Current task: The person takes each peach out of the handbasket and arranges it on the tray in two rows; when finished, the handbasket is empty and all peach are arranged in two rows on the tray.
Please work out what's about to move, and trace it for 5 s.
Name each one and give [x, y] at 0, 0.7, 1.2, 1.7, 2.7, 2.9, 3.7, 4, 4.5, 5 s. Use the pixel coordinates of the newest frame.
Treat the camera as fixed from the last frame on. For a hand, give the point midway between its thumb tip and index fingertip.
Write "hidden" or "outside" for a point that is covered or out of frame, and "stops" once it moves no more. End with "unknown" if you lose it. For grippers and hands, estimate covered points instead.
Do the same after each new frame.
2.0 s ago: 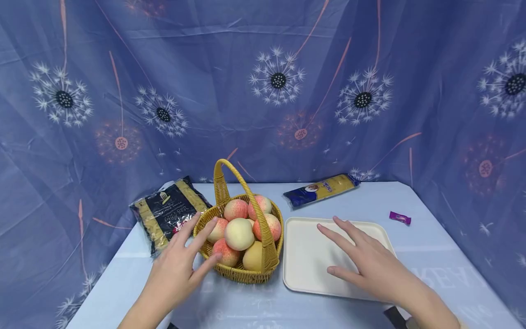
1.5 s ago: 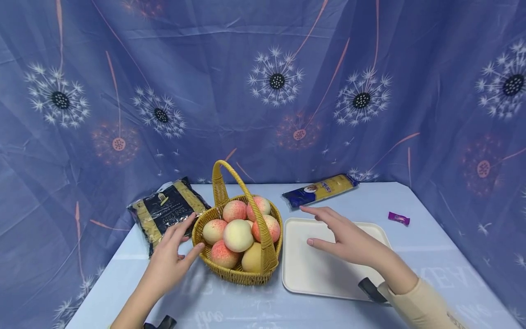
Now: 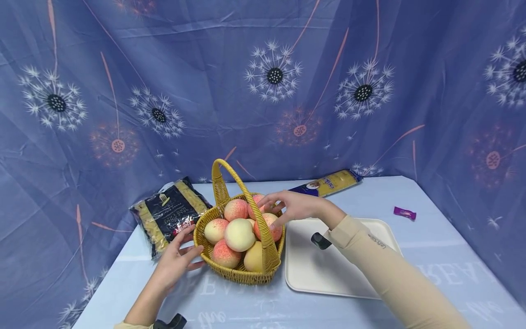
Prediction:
pink and yellow peach: [269, 228] [269, 228] [269, 228] [269, 223] [290, 209] [297, 209] [308, 222] [307, 226] stops
right hand: [263, 219] [266, 228] [266, 228] [266, 223] [290, 207] [297, 208] [309, 221] stops

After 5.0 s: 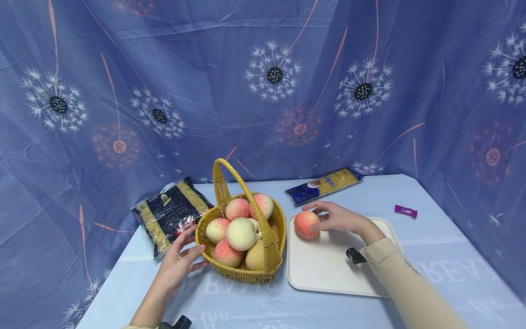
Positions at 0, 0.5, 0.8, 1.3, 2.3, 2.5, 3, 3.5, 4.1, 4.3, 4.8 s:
right hand: [308, 221] [306, 221] [306, 221] [306, 221] [305, 221] [306, 221] [306, 222] [305, 223] [292, 208] [279, 205] [248, 210]

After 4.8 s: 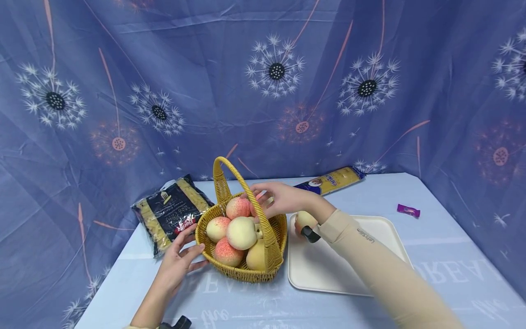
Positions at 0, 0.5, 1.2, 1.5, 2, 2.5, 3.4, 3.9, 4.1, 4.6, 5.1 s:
pale yellow peach: [242, 233] [242, 233] [242, 233] [242, 233] [241, 234] [246, 229] [281, 208] [312, 202] [321, 206] [335, 214] [339, 220]
right hand: [249, 209] [237, 219] [240, 230] [239, 232] [238, 235] [242, 233] [280, 207] [313, 202] [323, 205] [338, 213] [342, 218]

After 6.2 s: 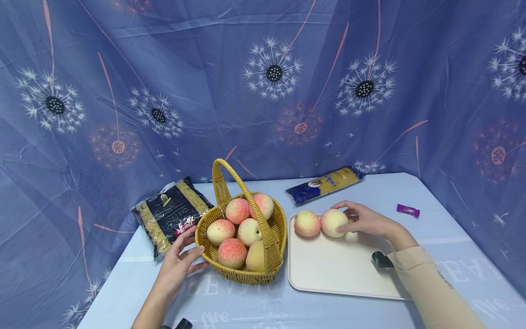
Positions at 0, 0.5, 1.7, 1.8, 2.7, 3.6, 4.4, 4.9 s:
right hand: [336, 222] [338, 219] [337, 222] [338, 221] [337, 216] [308, 193] [274, 195] [260, 201]

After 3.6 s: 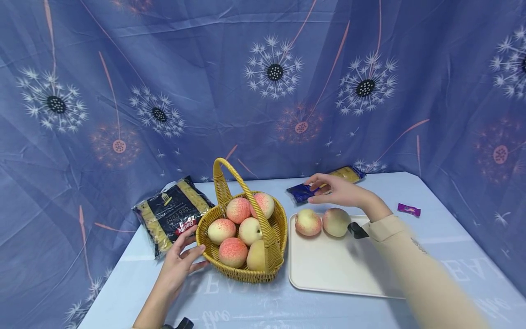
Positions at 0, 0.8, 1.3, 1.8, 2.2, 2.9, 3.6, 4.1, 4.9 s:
pink and yellow peach: [263, 206] [263, 206] [263, 206] [262, 205] [262, 205] [261, 206] [262, 203] [265, 200] [291, 189]
right hand: [308, 193] [274, 194] [261, 201] [257, 203] [255, 205] [257, 207] [256, 205] [258, 201] [289, 189]

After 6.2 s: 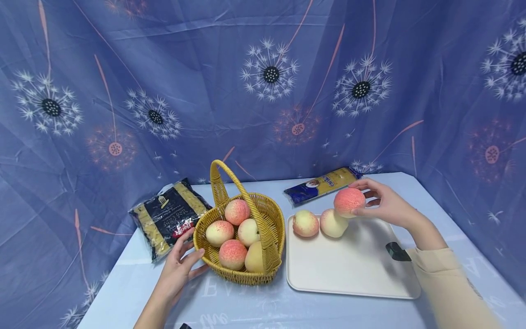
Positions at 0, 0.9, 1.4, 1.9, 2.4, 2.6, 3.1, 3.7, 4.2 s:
pink and yellow peach: [349, 203] [363, 216] [365, 218] [364, 223] [361, 224] stops
right hand: [353, 200] [367, 214] [370, 215] [369, 222] [367, 224] [364, 225] stops

